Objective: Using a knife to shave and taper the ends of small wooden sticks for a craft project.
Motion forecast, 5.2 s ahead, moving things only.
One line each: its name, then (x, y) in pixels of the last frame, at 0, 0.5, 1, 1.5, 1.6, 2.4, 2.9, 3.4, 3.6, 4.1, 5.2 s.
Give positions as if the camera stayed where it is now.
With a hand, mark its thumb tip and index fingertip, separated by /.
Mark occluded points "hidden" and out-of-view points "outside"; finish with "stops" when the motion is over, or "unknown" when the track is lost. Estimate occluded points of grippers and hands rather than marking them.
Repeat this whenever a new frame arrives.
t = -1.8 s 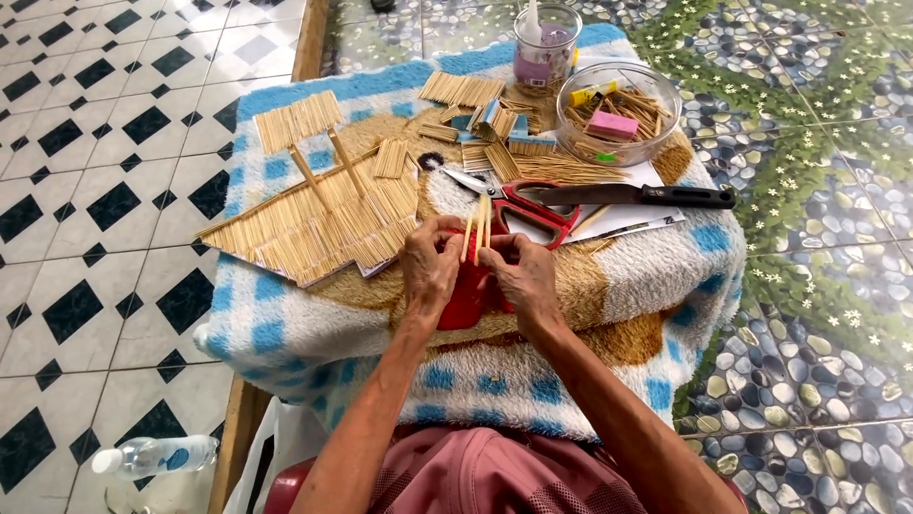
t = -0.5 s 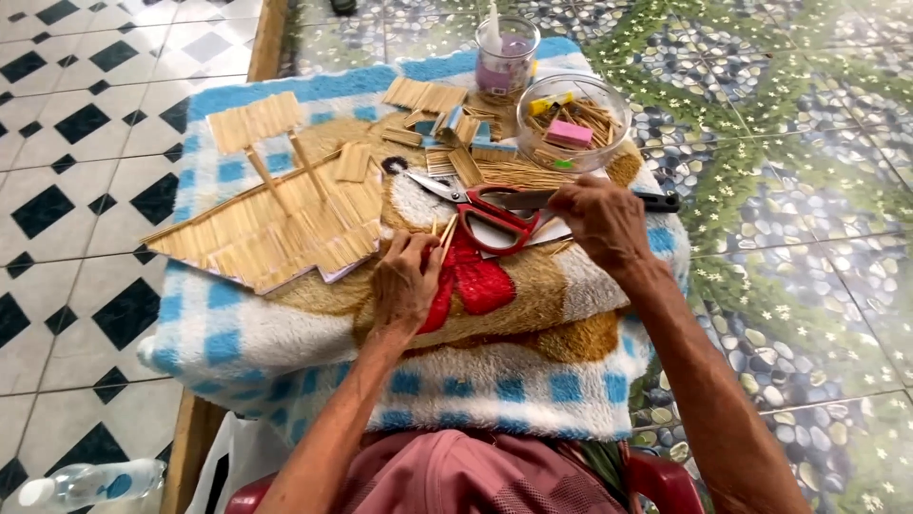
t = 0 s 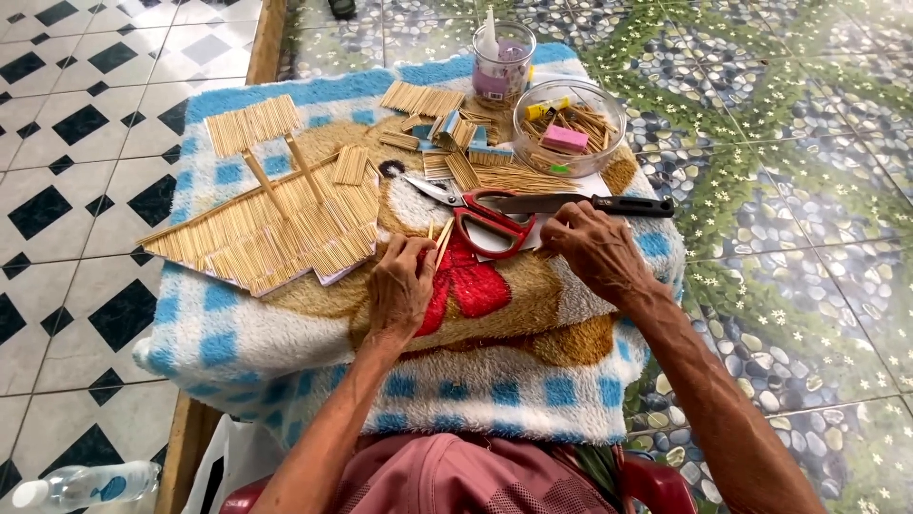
black-handled knife: (578, 204) (578, 204) (578, 204) (581, 205) (582, 206) (528, 373) (499, 392) (497, 385) (498, 384) (552, 307) (689, 197)
wooden stick: hidden (530, 271) (501, 281) (459, 317) (449, 317) (457, 397) (464, 398) (465, 391) (465, 389) (523, 316) (679, 216)
left hand: (432, 253)/(433, 251) (498, 284)/(496, 266) (510, 291)/(510, 280) (458, 328)/(461, 322) (447, 331)/(446, 322) (450, 394)/(452, 386) (458, 399)/(457, 390) (461, 392)/(462, 389) (460, 389)/(461, 386) (520, 316)/(516, 316) (687, 215)/(681, 220)
right hand: (554, 239)/(555, 243) (551, 251)/(552, 236) (528, 287)/(529, 275) (597, 214)/(587, 186) (597, 215)/(585, 193) (528, 406)/(513, 382) (511, 419)/(480, 378) (510, 408)/(479, 373) (508, 407)/(477, 373) (560, 346)/(559, 317) (719, 232)/(700, 229)

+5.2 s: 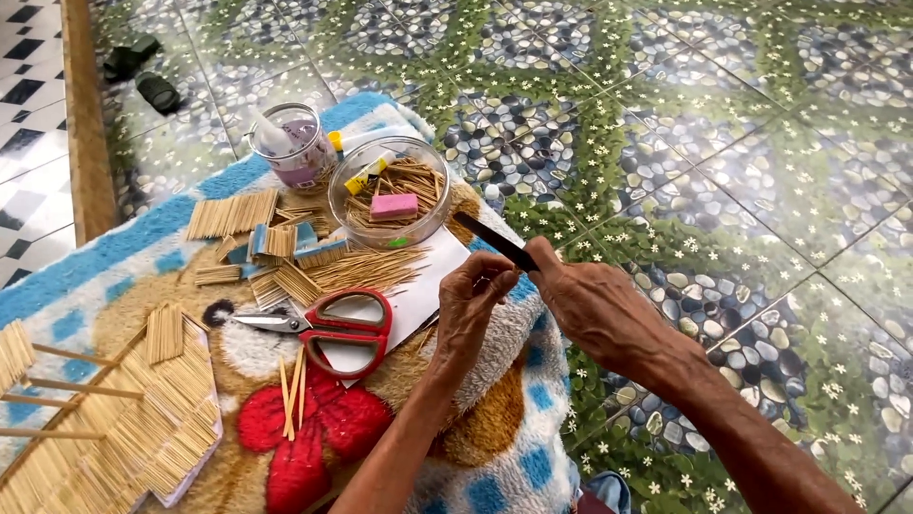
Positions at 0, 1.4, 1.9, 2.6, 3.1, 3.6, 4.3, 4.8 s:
black-handled knife: (511, 250) (506, 249) (514, 253) (522, 254) (515, 259) (526, 259) (518, 250) (535, 245)
left hand: (516, 269)/(515, 272) (518, 265)/(519, 268) (539, 299)/(498, 164) (524, 330)/(525, 152) (529, 332)/(554, 143) (516, 318)/(547, 156) unknown
right hand: (549, 282)/(534, 280) (552, 279)/(535, 277) (533, 279)/(545, 277) (536, 284)/(537, 268) (528, 285)/(527, 266) (530, 275)/(530, 253) (535, 280)/(539, 268) (543, 276)/(544, 261)

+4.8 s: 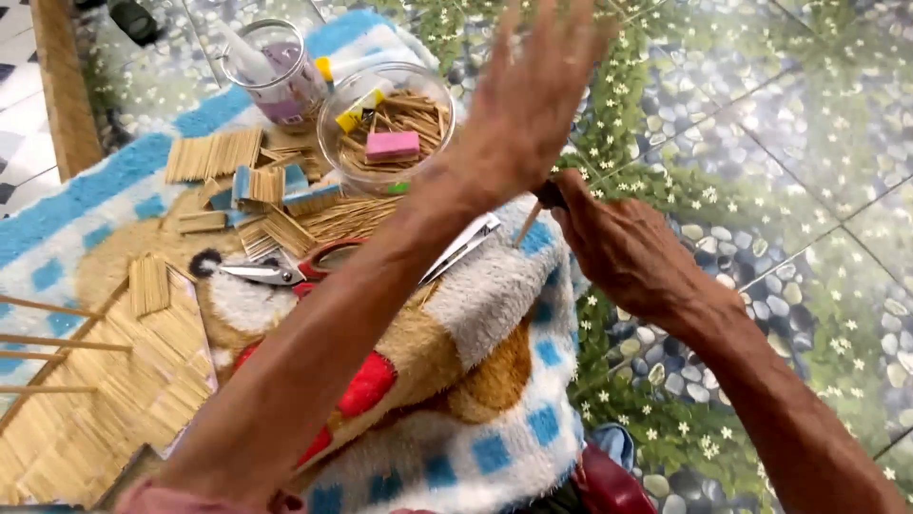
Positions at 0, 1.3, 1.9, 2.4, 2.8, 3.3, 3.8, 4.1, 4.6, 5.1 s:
black-handled knife: (551, 194) (510, 503) outside outside outside outside outside outside outside outside
wooden stick: (529, 221) outside outside outside outside outside outside outside outside outside
right hand: (558, 231)/(560, 213) (465, 501)/(442, 481) outside outside outside outside outside outside outside outside

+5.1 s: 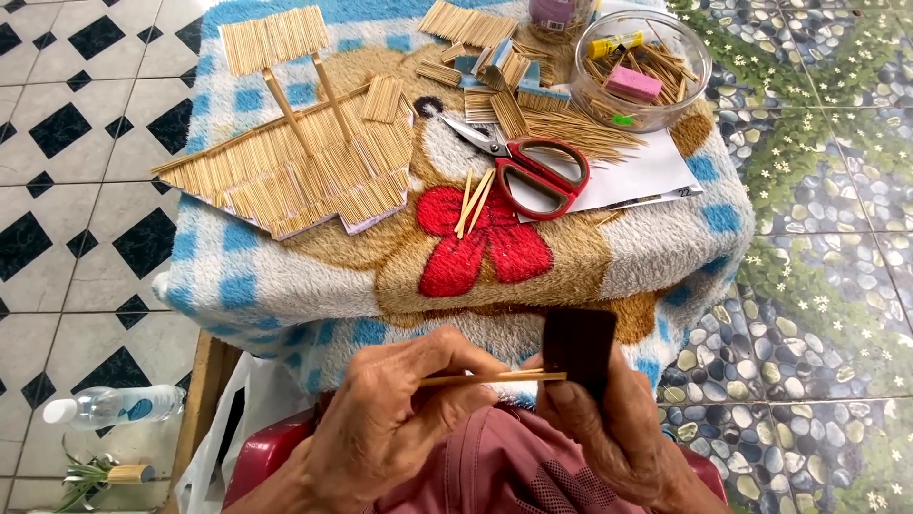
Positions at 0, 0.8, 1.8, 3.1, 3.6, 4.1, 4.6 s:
black-handled knife: (578, 354) (591, 345) (577, 343) (803, 157) (765, 168) (762, 179) (749, 184)
wooden stick: (495, 377) (516, 369) (538, 366) (792, 186) (766, 188) (770, 197) (760, 199)
left hand: (494, 391)/(503, 380) (492, 383)/(500, 377) (491, 373)/(496, 381) (519, 361)/(527, 329) (519, 365)/(529, 354) (523, 367)/(533, 357) (527, 358)/(539, 354)
right hand: (558, 388)/(534, 358) (564, 388)/(539, 362) (564, 373)/(540, 348) (798, 209)/(802, 192) (773, 207)/(771, 186) (764, 218)/(769, 199) (748, 228)/(754, 208)

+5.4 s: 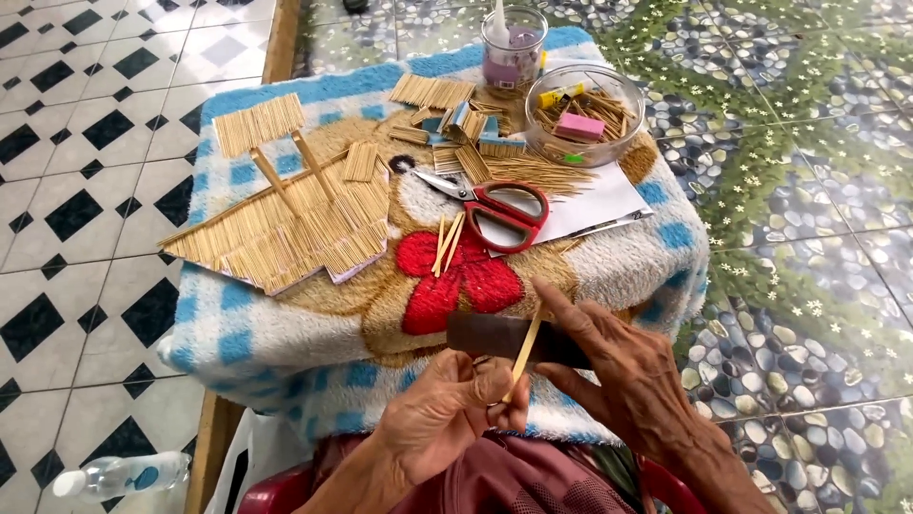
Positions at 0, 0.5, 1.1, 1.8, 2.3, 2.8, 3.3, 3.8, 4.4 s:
black-handled knife: (528, 340) (572, 296) (686, 201) (699, 214) (715, 188) (687, 201) (565, 304) (524, 346) (559, 285)
wooden stick: (524, 350) (595, 312) (691, 199) (709, 218) (722, 198) (704, 212) (562, 333) (512, 373) (488, 385)
left hand: (510, 372)/(513, 382) (581, 332)/(578, 316) (549, 347)/(569, 343) (556, 360)/(572, 352) (549, 358)/(564, 347) (554, 348)/(570, 341) (558, 325)/(569, 345) (506, 383)/(528, 389) (494, 411)/(490, 414)
right hand: (536, 365)/(546, 284) (618, 327)/(601, 285) (715, 221)/(699, 230) (710, 255)/(708, 233) (731, 229)/(725, 207) (701, 248)/(703, 227) (584, 328)/(574, 270) (533, 369)/(537, 297) (573, 324)/(557, 289)

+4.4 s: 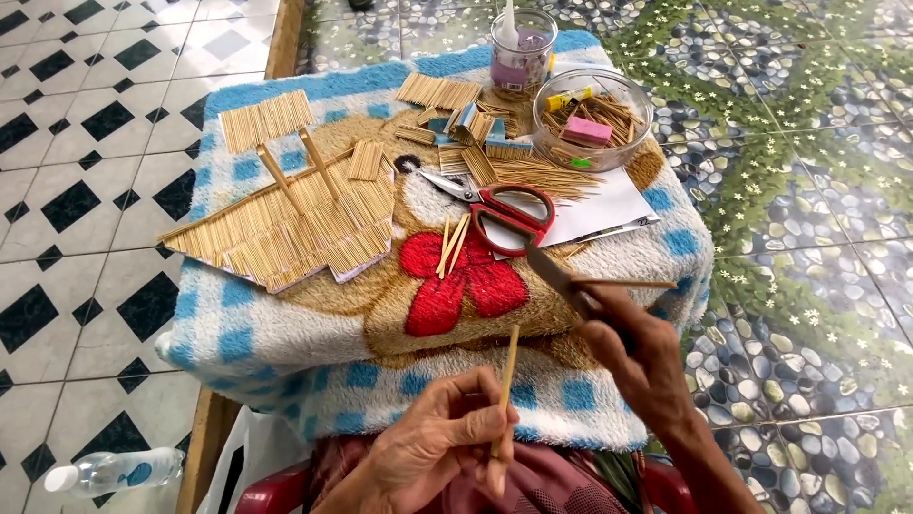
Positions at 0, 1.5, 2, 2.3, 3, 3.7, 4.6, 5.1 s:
black-handled knife: (571, 290) (548, 272) (546, 328) (506, 328) (504, 405) (504, 400) (503, 415) (507, 408)
wooden stick: (505, 388) (459, 248) stops
split wooden stick piece: (625, 283) (479, 317) (463, 354) (471, 370) (467, 378) (465, 380) (461, 404) (469, 400)
left hand: (506, 415)/(501, 417) (456, 334)/(450, 335) (467, 361)/(458, 347) (467, 373)/(472, 372) (454, 369)/(464, 371) (454, 376)/(461, 372) (452, 405)/(448, 406) (463, 397)/(455, 401)
right hand: (584, 329)/(567, 293) (512, 310)/(510, 309) (497, 357)/(494, 361) (494, 371)/(473, 338) (548, 426)/(480, 374) (548, 422)/(481, 382) (546, 431)/(481, 402) (541, 422)/(483, 403)

